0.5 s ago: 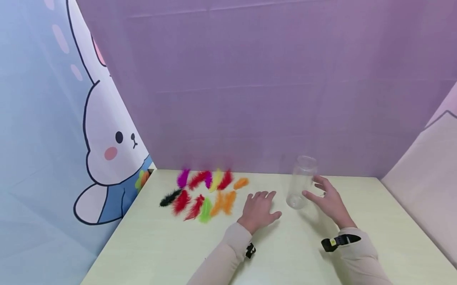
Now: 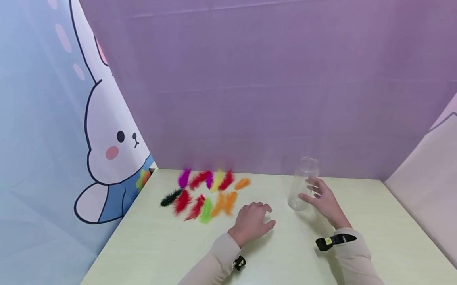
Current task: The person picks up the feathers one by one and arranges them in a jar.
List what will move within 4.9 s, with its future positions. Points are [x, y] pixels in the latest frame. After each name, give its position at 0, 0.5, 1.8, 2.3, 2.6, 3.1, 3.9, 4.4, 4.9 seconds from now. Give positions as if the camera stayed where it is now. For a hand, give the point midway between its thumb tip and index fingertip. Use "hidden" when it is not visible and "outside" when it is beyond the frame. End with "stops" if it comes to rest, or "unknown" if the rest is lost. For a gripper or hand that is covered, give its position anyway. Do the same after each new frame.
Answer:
orange feather: [230, 203] [230, 203] [230, 203] [233, 201] [233, 198] [235, 197] [237, 198] [240, 199] [246, 196]
left hand: [271, 217] [265, 215] [226, 207] [227, 209] [228, 210] [230, 201] [234, 191] [237, 189] [241, 187]

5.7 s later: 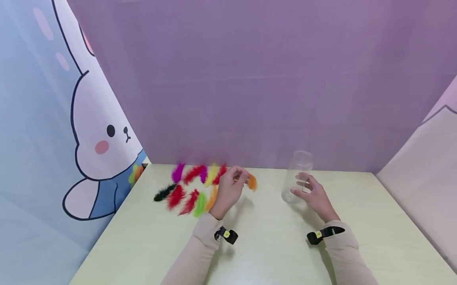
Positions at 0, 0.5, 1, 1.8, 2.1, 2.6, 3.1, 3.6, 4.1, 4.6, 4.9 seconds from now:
orange feather: [252, 182] [260, 173] [269, 166] [285, 158] [291, 154] [296, 148] [297, 149] [295, 156] [295, 161] [291, 186] [291, 186]
left hand: [247, 174] [252, 167] [261, 159] [276, 150] [281, 147] [286, 142] [289, 145] [288, 150] [290, 154] [290, 157] [287, 162]

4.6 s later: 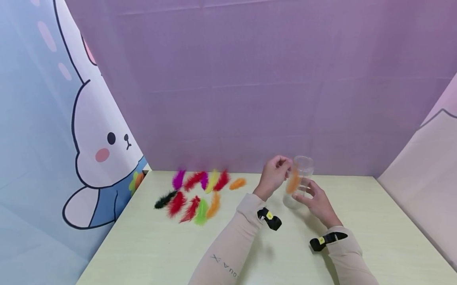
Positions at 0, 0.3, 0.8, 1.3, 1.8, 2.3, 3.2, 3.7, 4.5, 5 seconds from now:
short orange feather: [238, 184] [238, 184] [238, 184] [238, 184] [238, 184] [238, 184] [241, 183] [247, 185] [255, 185] [261, 181]
left hand: [291, 162] [288, 167] [273, 178] [252, 183] [237, 187] [232, 191] [237, 193] [244, 192] [248, 187] [253, 183]

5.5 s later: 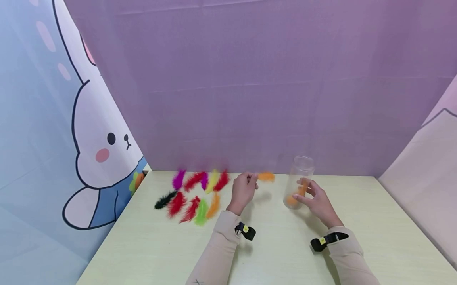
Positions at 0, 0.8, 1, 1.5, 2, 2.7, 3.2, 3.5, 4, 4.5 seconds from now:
short orange feather: [266, 177] [274, 168] [276, 165] [280, 161] [284, 159] [291, 162] [294, 161] [295, 162] [296, 165] [295, 172]
left hand: [257, 177] [262, 168] [264, 165] [267, 162] [271, 159] [280, 159] [285, 158] [287, 158] [291, 159] [293, 160]

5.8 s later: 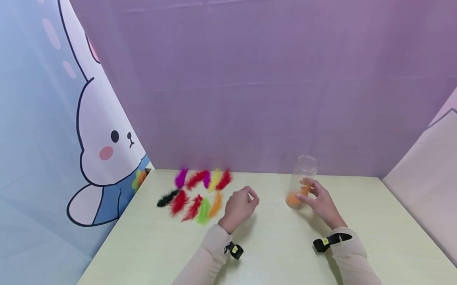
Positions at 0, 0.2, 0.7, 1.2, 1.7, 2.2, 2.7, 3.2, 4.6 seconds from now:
long orange feather: [216, 203] [216, 203] [216, 203] [216, 203] [216, 203] [218, 204] [219, 198] [225, 197] [235, 193]
left hand: [256, 199] [246, 206] [216, 210] [195, 214] [200, 212] [204, 215] [208, 208] [213, 207] [223, 199]

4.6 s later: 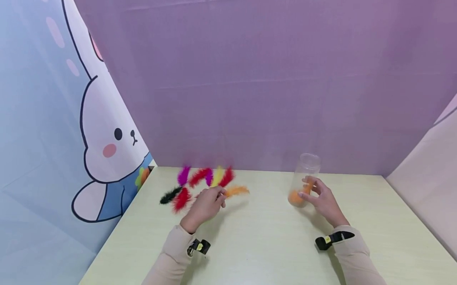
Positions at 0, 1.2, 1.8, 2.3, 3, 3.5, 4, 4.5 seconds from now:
long orange feather: [236, 191] [253, 182] [272, 175] [282, 164] [286, 151] [292, 150] [295, 156] [301, 157]
left hand: [225, 196] [240, 194] [252, 185] [262, 172] [271, 158] [278, 158] [282, 162] [286, 159]

